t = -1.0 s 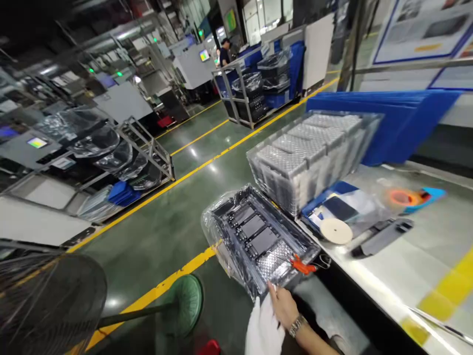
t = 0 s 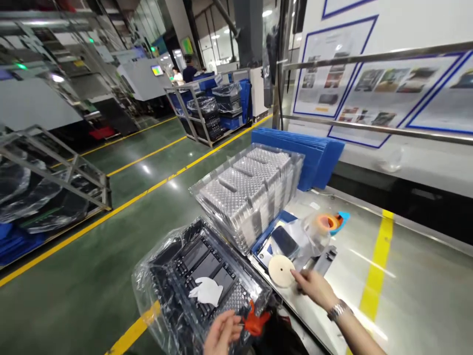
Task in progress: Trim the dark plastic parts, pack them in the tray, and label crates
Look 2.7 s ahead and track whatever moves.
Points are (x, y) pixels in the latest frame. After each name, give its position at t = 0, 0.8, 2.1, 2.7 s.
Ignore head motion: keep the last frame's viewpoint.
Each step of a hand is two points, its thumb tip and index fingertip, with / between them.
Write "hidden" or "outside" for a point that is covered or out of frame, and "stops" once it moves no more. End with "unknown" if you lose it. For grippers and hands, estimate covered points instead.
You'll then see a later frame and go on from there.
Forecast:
cream round disc with center hole: (282, 270) (291, 272) (307, 227) (307, 227)
left hand: (239, 309)/(239, 309) (290, 278)/(290, 290) (260, 323)/(265, 329) (256, 283)/(259, 268)

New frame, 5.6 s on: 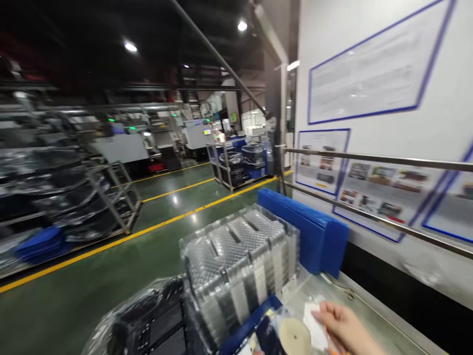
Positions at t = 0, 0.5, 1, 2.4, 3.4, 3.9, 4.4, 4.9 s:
bunch of white paper labels: hidden hidden outside outside (100, 238) (136, 208) (171, 190) (199, 179)

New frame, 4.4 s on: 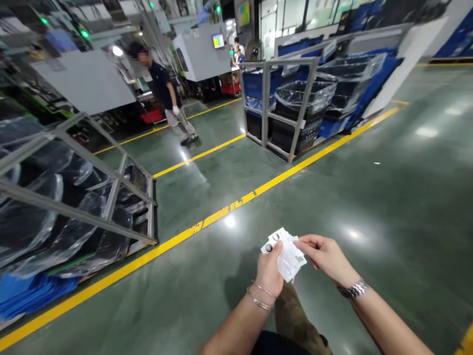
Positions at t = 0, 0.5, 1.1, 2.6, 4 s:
bunch of white paper labels: (286, 254) (327, 183) (361, 138) (314, 118) (320, 92)
left hand: (285, 242)/(284, 240) (325, 173)/(324, 178) (364, 127)/(359, 138) (308, 117)/(311, 115) (313, 92)/(319, 87)
right hand: (293, 242)/(294, 248) (331, 171)/(333, 180) (366, 128)/(367, 140) (334, 105)/(328, 112) (320, 112)/(319, 115)

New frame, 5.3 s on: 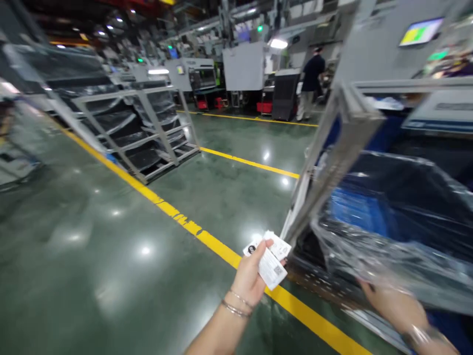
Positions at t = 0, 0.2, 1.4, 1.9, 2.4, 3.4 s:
bunch of white paper labels: (270, 260) (215, 274) (46, 212) (1, 201) (6, 169) (49, 136)
left hand: (264, 241)/(271, 244) (212, 256)/(220, 258) (26, 199)/(49, 207) outside (3, 166)/(11, 169) (49, 132)/(51, 132)
right hand: (355, 272)/(356, 277) (263, 292)/(267, 301) (40, 202)/(56, 205) outside/(16, 181) (1, 155)/(21, 164) (48, 134)/(52, 136)

